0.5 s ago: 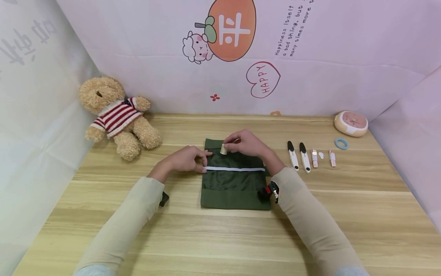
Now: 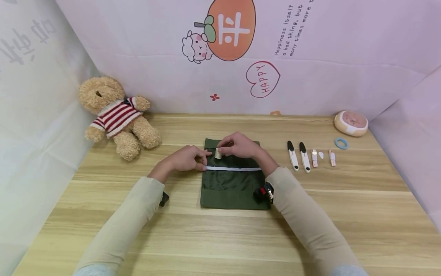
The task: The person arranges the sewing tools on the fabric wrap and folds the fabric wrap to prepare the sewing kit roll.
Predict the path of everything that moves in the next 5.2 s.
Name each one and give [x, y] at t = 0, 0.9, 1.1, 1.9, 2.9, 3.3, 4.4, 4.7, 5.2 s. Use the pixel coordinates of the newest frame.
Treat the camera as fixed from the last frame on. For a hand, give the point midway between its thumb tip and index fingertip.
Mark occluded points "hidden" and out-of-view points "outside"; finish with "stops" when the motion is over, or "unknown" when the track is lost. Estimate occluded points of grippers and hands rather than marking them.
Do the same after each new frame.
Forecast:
small beige thimble: [218, 154] [211, 159] [210, 159] [211, 161] [210, 162] [209, 162] stops
right hand: [222, 149] [214, 154] [214, 155] [214, 156] [214, 158] stops

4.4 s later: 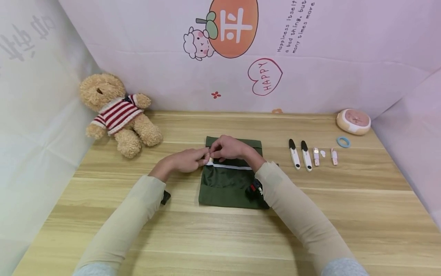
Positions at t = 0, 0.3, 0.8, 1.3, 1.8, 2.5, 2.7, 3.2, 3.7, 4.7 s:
left hand: [211, 161] [211, 161] [211, 161] [212, 160] [212, 161] [221, 158] [225, 160] [223, 165] [221, 169] [221, 169]
right hand: [214, 156] [215, 157] [214, 158] [214, 161] [214, 160] [248, 145] [260, 142] [284, 136] [295, 139] [291, 143]

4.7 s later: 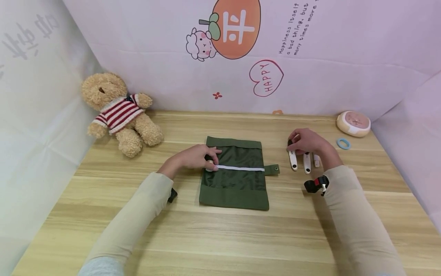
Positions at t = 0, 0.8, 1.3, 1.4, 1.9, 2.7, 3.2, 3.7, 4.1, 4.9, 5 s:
white thread snips with black cap: [292, 155] [286, 150] [277, 146] [274, 145] [263, 144] [245, 145] [236, 147] [230, 148] [226, 148] [223, 158] [223, 159]
right hand: [292, 145] [286, 137] [279, 134] [277, 133] [266, 131] [248, 131] [240, 133] [234, 135] [231, 135] [228, 146] [228, 148]

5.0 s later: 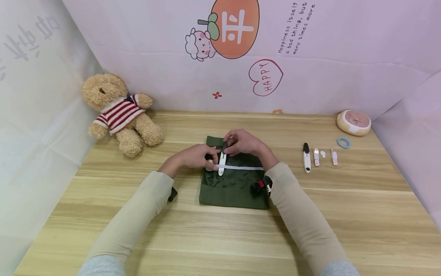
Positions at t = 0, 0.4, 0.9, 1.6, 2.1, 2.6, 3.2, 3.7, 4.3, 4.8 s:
white thread snips with black cap: [223, 159] [222, 164] [221, 168] stops
left hand: [221, 167] [221, 167] [221, 167] [222, 166] [229, 159] [231, 161] [232, 165] unknown
right hand: [228, 147] [226, 152] [227, 155] [234, 150] [263, 144] [295, 140] [307, 145] [305, 147] [304, 148] [302, 144]

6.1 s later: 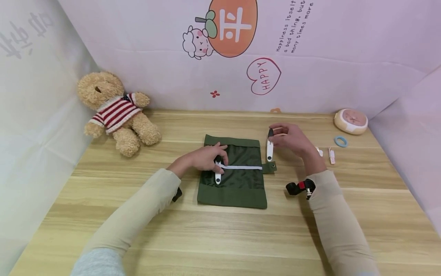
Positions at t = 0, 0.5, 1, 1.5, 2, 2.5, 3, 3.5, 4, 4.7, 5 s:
white thread snips with black cap: [270, 145] [260, 142] [251, 143] [238, 145] [233, 149] [230, 151] [231, 157] [231, 162] [231, 168] stops
right hand: [274, 133] [264, 130] [255, 131] [242, 133] [237, 137] [234, 140] [234, 145] [235, 150] [235, 156] [238, 151] [253, 144]

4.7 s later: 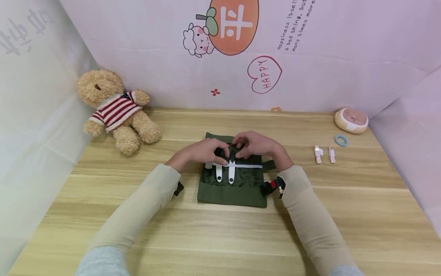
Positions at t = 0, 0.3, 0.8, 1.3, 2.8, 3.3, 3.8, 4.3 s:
small pink and white clip: [318, 155] [318, 155] [318, 155] [318, 155] [313, 151] [305, 142] [292, 139] [274, 139]
left hand: [232, 161] [239, 154] [246, 146] [248, 149] [246, 163] [243, 167] stops
right hand: [238, 150] [253, 143] [287, 137] [313, 138] [316, 146] [310, 136] [295, 133] [278, 134]

